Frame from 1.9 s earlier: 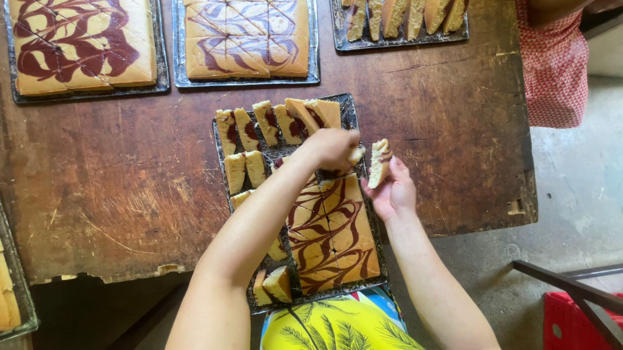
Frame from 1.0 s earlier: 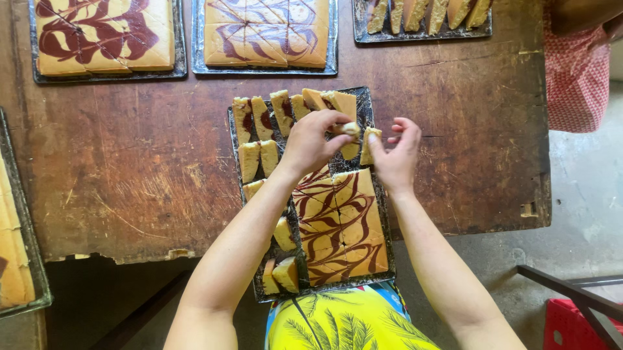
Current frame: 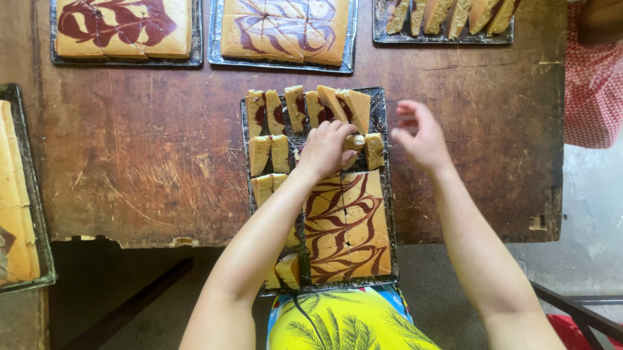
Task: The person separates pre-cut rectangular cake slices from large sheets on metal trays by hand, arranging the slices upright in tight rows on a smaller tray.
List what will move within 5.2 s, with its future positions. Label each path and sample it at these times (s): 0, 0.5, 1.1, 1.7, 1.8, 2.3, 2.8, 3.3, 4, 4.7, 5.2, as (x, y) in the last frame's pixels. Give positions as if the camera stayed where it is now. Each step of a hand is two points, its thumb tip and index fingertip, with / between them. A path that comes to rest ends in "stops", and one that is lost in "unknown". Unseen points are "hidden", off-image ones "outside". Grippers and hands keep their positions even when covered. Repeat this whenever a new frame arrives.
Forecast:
marbled cake slice: (332, 103) (332, 103) (341, 118) (338, 114) stops
marbled cake slice: hidden hidden hidden hidden hidden (319, 159) (330, 152) (327, 145) stops
marbled cake slice: hidden hidden hidden hidden hidden hidden (316, 177) (325, 177) (307, 142) (304, 148) (304, 148)
marbled cake slice: hidden hidden hidden hidden hidden hidden hidden (319, 199) (316, 196) (327, 188) (332, 180)
left hand: (354, 154)/(353, 129) (357, 141)/(353, 126) (340, 98)/(341, 96) (336, 117)/(338, 85) (331, 114)/(338, 83) (300, 107)/(307, 78) (308, 158)/(301, 152) (319, 191)/(328, 157) (310, 152)/(308, 130) (305, 128)/(301, 108) (323, 223)/(321, 198)
right hand: (392, 135)/(395, 102) (357, 114)/(357, 91) (361, 117)/(359, 91) (361, 102)/(367, 90) (345, 126)/(347, 121) (308, 172)/(320, 152) (337, 153)/(318, 136) (334, 152)/(324, 133) (302, 192)/(313, 179) (327, 190)/(320, 176) (343, 185)/(338, 159)

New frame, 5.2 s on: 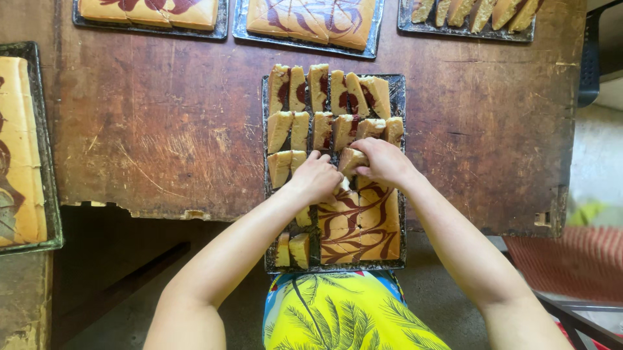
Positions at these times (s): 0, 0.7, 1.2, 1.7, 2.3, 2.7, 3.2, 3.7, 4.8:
marbled cake slice: (341, 184) (330, 168) (325, 170) (326, 174) (324, 171) (322, 169) stops
marbled cake slice: hidden (383, 173) (383, 173) (384, 173) (384, 170) (396, 162) (417, 207) (409, 203) (423, 166)
marbled cake slice: hidden (370, 179) (370, 179) (370, 179) (370, 179) (370, 175) (375, 181) (381, 185) (420, 194)
left hand: (335, 207)/(333, 183) (330, 168)/(330, 153) (327, 171)/(330, 137) (357, 169)/(358, 136) (367, 170)/(368, 139) (369, 161)/(372, 155) (389, 200)/(378, 178) (369, 198)/(382, 177) (413, 188)/(426, 156)
right hand: (357, 172)/(353, 146) (378, 160)/(381, 151) (379, 156)/(388, 155) (375, 161)/(385, 154) (376, 171)/(388, 159) (392, 175)/(403, 165) (426, 212)/(428, 205) (418, 206)/(421, 201) (434, 164)/(431, 149)

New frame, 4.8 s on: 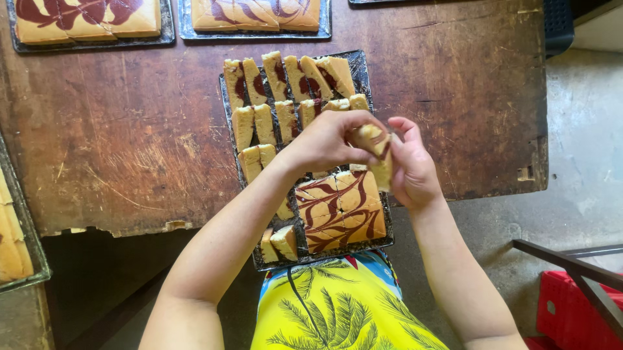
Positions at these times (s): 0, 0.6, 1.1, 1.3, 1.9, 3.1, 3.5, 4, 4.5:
marbled cake slice: (375, 144) (343, 140) (343, 148) stops
marbled cake slice: (382, 173) (356, 134) (360, 142) (360, 141) (366, 148) stops
marbled cake slice: hidden (365, 185) (365, 185) (365, 185) (360, 184) (398, 210) (417, 189) (381, 180) (336, 171)
marbled cake slice: hidden (348, 196) (348, 196) (348, 196) (348, 196) (362, 205) (364, 190) (382, 201) (358, 186)
left hand: (377, 166)/(387, 131) (337, 142)/(338, 127) (331, 142)/(334, 136) (329, 142)/(332, 137) (325, 159)/(332, 129) (362, 218)/(371, 192) (384, 182)/(375, 161) (385, 193)/(395, 158) (327, 152)/(327, 153)
right hand: (396, 138)/(393, 122) (351, 144)/(370, 128) (354, 150)/(371, 133) (352, 148)/(372, 132) (364, 179)/(373, 178) (416, 210)/(414, 205) (436, 191)/(431, 182) (402, 179)/(394, 172) (359, 222)/(373, 201)

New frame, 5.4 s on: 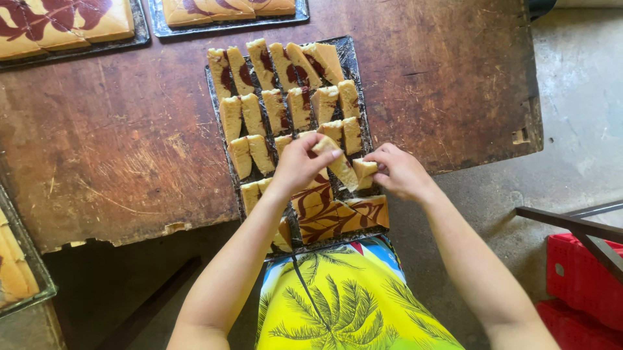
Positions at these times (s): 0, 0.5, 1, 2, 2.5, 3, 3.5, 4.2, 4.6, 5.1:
marbled cake slice: (337, 162) (349, 177) (353, 176) (363, 173) stops
marbled cake slice: (364, 173) (369, 171) (380, 158) stops
marbled cake slice: (313, 187) (309, 185) (305, 184) (327, 179) (328, 183) (338, 174) stops
marbled cake slice: (311, 203) (311, 203) (311, 203) (317, 196) (301, 189) (315, 174) (309, 177) stops
marbled cake slice: (373, 208) (373, 208) (373, 208) (373, 208) (373, 208) (393, 198) (389, 200) (436, 193) (443, 197) (406, 216)
marbled cake slice: (356, 219) (356, 219) (356, 219) (356, 219) (356, 219) (356, 219) (356, 219) (390, 204) (388, 207) (395, 204)
left hand: (338, 152)/(332, 148) (344, 175)/(348, 159) (267, 171)/(262, 142) (320, 204)/(310, 190) (319, 177)/(309, 166) (318, 176)/(309, 164) (330, 184)/(319, 151) (385, 211)/(387, 193) (406, 190)/(386, 164) (387, 199)/(382, 180)
right hand: (375, 178)/(366, 162) (370, 176)/(364, 151) (299, 189)/(307, 173) (337, 179)/(327, 161) (332, 179)/(328, 166) (400, 195)/(405, 185) (387, 192)/(395, 180) (437, 182)/(439, 179) (451, 178)/(440, 170) (404, 181)/(412, 166)

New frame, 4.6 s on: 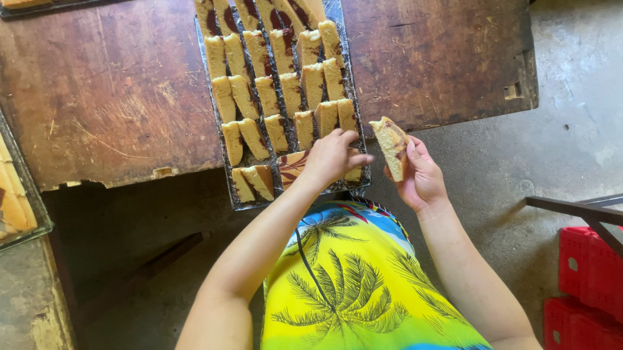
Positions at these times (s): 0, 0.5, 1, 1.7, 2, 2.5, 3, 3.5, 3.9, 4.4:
marbled cake slice: (391, 147) (331, 140) (324, 157) (307, 171) stops
marbled cake slice: (353, 172) (352, 160) (346, 151) (316, 169) stops
marbled cake slice: (299, 162) hidden hidden (283, 177) (279, 177) (302, 157) (293, 144) (308, 169) (308, 181) (308, 181)
marbled cake slice: (288, 174) (288, 174) (288, 174) (288, 174) (274, 182) (283, 156) (277, 168) (284, 175) (283, 183) (283, 183)
left hand: (372, 156)/(355, 130) (344, 154)/(340, 135) (332, 162)/(327, 141) (293, 195)/(299, 193) (299, 202)/(297, 196) (287, 170)/(272, 175) (285, 162)/(277, 156) (280, 167)/(285, 160) (249, 139)/(237, 122) (217, 123)/(220, 115)
right hand: (415, 143)/(406, 136) (369, 146)/(380, 133) (349, 164)/(345, 136) (269, 168)/(268, 155) (269, 165)/(269, 151) (311, 141)/(313, 128) (294, 151)/(306, 131) (315, 165)/(310, 149) (364, 152)/(361, 141) (356, 211)/(350, 206)

